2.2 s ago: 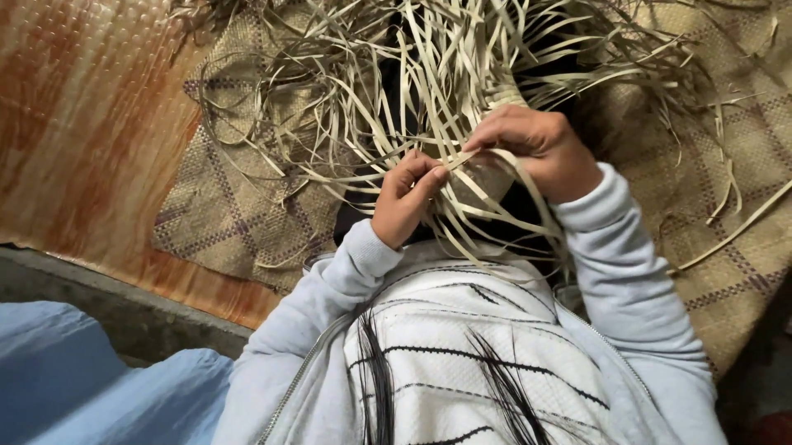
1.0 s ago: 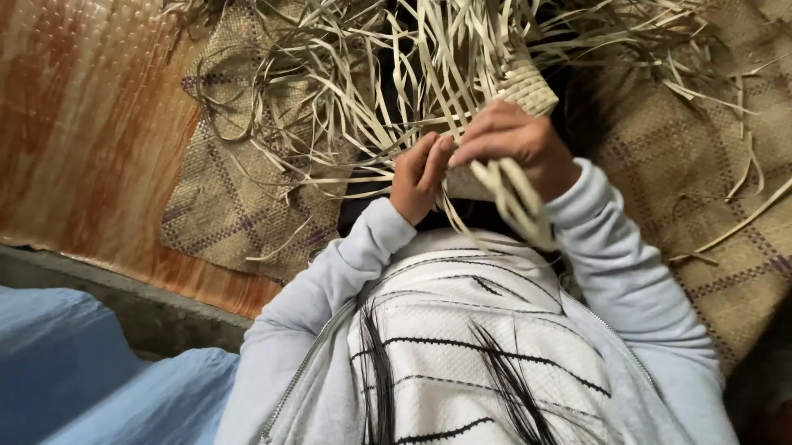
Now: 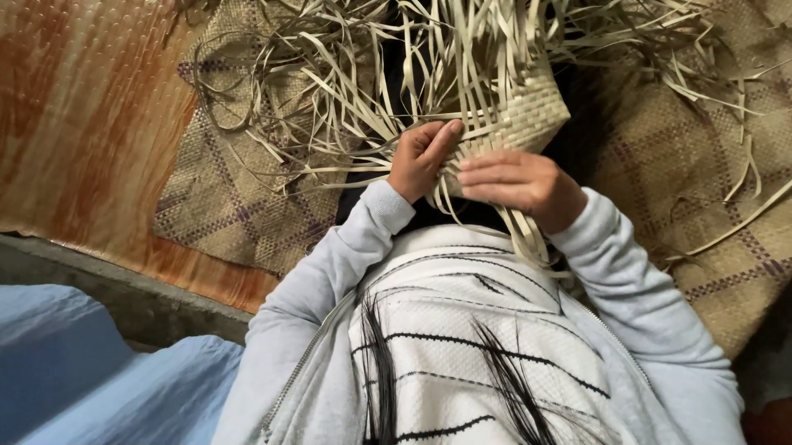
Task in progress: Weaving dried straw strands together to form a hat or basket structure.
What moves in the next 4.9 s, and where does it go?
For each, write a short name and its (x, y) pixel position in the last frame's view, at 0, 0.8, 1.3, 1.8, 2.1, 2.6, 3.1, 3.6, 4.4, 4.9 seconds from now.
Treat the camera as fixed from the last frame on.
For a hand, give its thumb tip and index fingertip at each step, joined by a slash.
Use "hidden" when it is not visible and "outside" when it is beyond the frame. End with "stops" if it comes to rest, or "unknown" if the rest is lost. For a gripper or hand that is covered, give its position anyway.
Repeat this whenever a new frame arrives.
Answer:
partly woven straw basket with loose strands: (491, 127) (499, 123) (500, 125) (496, 118) (486, 129) (485, 157) (488, 151) (480, 155) (487, 150) (491, 145)
left hand: (462, 123)/(451, 158) (483, 130)/(470, 163) (480, 134)/(471, 157) (468, 152)/(466, 151) (469, 154)/(449, 171) (473, 183)/(453, 194) (466, 165)/(460, 172) (465, 182)/(462, 193) (456, 175)/(460, 182) (465, 173)/(468, 180)
right hand: (472, 193)/(463, 192) (451, 192)/(450, 194) (568, 274)/(557, 258) (719, 226)/(716, 199) (550, 69)/(536, 64) (537, 96)/(552, 61) (550, 155)/(556, 148) (492, 149)/(491, 153) (462, 222)/(478, 219) (480, 217)/(487, 216)

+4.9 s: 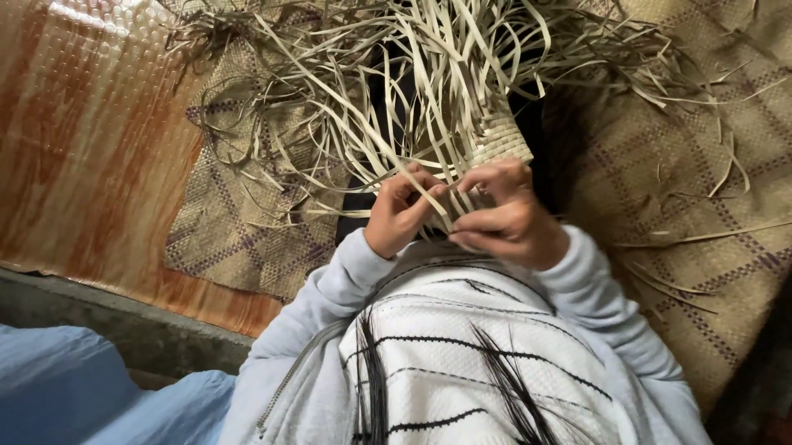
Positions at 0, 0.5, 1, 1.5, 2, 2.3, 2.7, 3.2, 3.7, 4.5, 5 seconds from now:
left hand: (444, 188)/(449, 195) (446, 186)/(449, 196) (445, 183)/(450, 190) (446, 183)/(447, 179) (446, 185)/(458, 183) (453, 180)/(461, 184) (452, 176)/(460, 176) (445, 179)/(455, 177) (467, 186)/(474, 185) (458, 177)/(463, 181) (468, 182)/(463, 187)
right hand: (460, 226)/(468, 225) (464, 202)/(453, 190) (450, 140)/(447, 138) (450, 157)/(453, 154) (454, 165)/(465, 161) (463, 201)/(461, 202) (471, 166)/(468, 156) (471, 138)/(464, 135) (475, 144)/(465, 142) (468, 151)/(464, 150) (493, 194)/(485, 190)

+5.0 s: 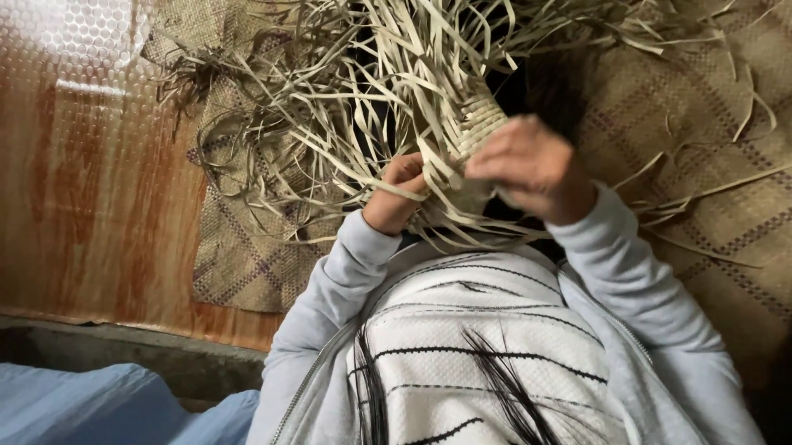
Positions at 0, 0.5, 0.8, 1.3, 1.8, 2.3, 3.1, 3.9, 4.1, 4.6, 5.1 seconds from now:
partly woven straw basket with loose strands: (452, 142) (461, 145) (462, 144) (459, 139) (448, 145) (434, 139) (438, 138) (419, 146) (420, 143) (427, 149) (446, 140)
left hand: (450, 168)/(448, 174) (459, 173)/(464, 169) (448, 161)/(458, 154) (457, 170)/(464, 162) (421, 139)/(433, 142) (425, 126)/(431, 124) (447, 123)/(453, 126) (363, 76)/(388, 53) (343, 73)/(359, 53) (327, 77)/(329, 66) (365, 141)/(361, 152)
right hand: (477, 176)/(468, 173) (433, 122)/(449, 128) (442, 108)/(449, 106) (441, 131)/(448, 122) (451, 125)/(442, 115) (470, 133)/(466, 97) (446, 151)/(437, 128) (512, 211)/(490, 205) (553, 288)/(540, 257) outside outside

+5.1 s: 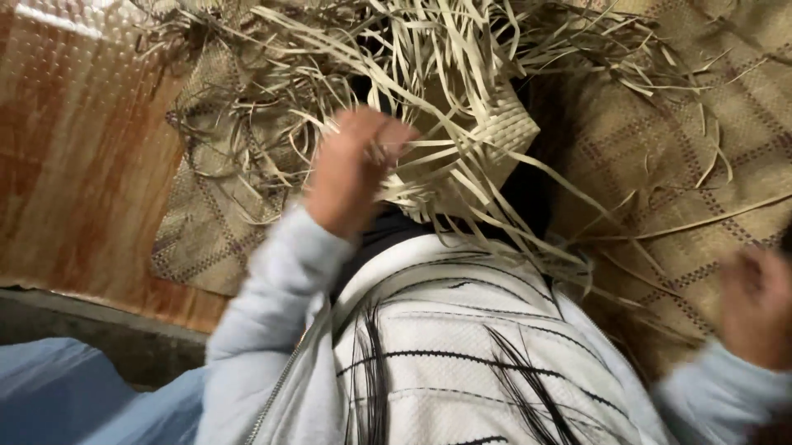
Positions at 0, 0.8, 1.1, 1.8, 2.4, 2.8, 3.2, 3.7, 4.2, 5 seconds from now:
partly woven straw basket with loose strands: (468, 138) (457, 152) (454, 152) (460, 163) stops
left hand: (390, 124)/(383, 134) (466, 144)/(445, 167) (470, 160)/(457, 167) (468, 175)/(471, 164) (470, 188)/(470, 180) (477, 190)/(477, 181) (476, 186)/(474, 178) (467, 167)/(464, 136) (464, 163)/(460, 145) (482, 193)/(480, 187)
right hand: (719, 269)/(735, 260) (454, 224)/(450, 220) (468, 210)/(462, 179) (468, 137)/(475, 128) (456, 130)/(461, 122) (454, 130)/(462, 125) (458, 108)/(468, 104) (484, 122)/(476, 122) (457, 116)/(462, 118) (457, 108)/(456, 108)

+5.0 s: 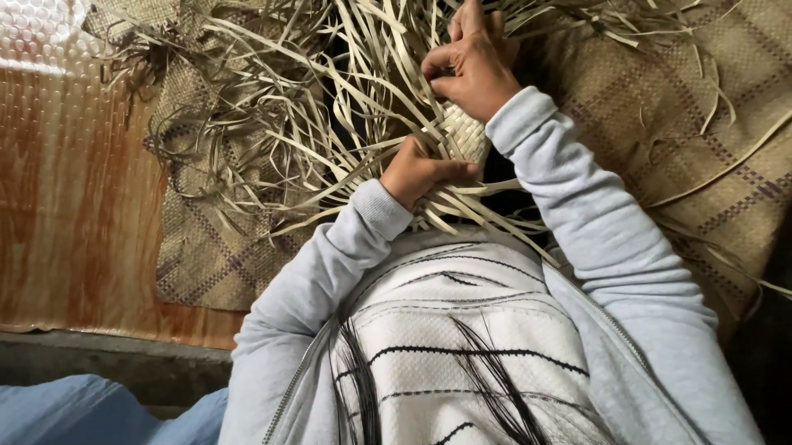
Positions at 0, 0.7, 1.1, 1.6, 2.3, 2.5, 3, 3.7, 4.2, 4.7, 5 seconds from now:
partly woven straw basket with loose strands: (439, 133) (439, 139) (442, 142) (433, 117) (392, 117) (390, 119) (403, 115) (425, 129) (426, 131) stops
left hand: (469, 170)/(467, 163) (457, 159)/(457, 151) (465, 181)/(463, 155) (432, 145)/(439, 137) (343, 100)/(362, 110) (340, 96)/(362, 110) (368, 119)/(372, 123) (431, 160)/(422, 117) (429, 150)/(421, 111) (429, 151)/(427, 123) (434, 153)/(417, 102)
right hand: (433, 75)/(432, 75) (428, 100)/(439, 94) (421, 100)/(429, 98) (446, 63)/(471, 24) (411, 271)/(389, 223) (413, 270)/(391, 221) (430, 252)/(402, 218) (492, 144)/(471, 125) (434, 96)/(423, 91) (432, 78)/(423, 83) (414, 76)/(423, 83)

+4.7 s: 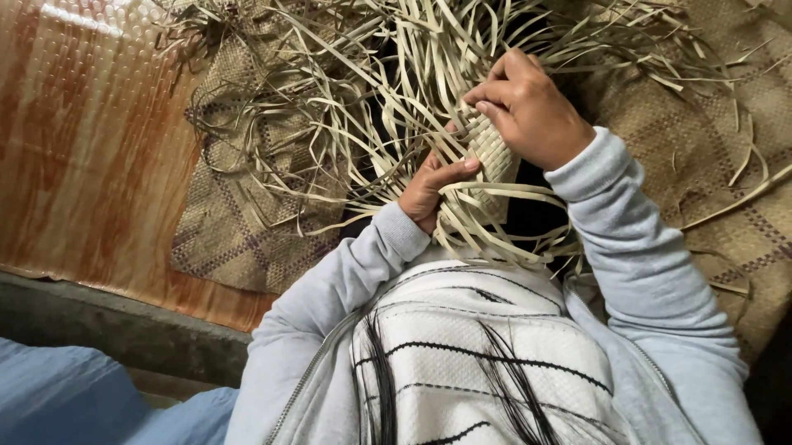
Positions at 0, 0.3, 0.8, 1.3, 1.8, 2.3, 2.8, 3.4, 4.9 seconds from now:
partly woven straw basket with loose strands: (470, 151) (473, 153) (485, 156) (487, 157) (501, 166) (503, 175) (503, 124) (471, 125) (477, 102)
left hand: (471, 167)/(471, 141) (475, 169)/(462, 122) (416, 127)/(402, 124) (499, 184)/(493, 151) (493, 207)/(507, 188) (494, 224)/(506, 211) (519, 101)/(526, 85) (489, 162)/(479, 155) (512, 143)/(498, 126)
right hand: (483, 100)/(473, 104) (466, 97)/(473, 104) (466, 101)/(473, 100) (467, 97)/(477, 100) (477, 119)/(481, 115) (472, 122)/(483, 124) (483, 230)/(551, 123) (522, 262)/(514, 218) (512, 112)/(520, 117)

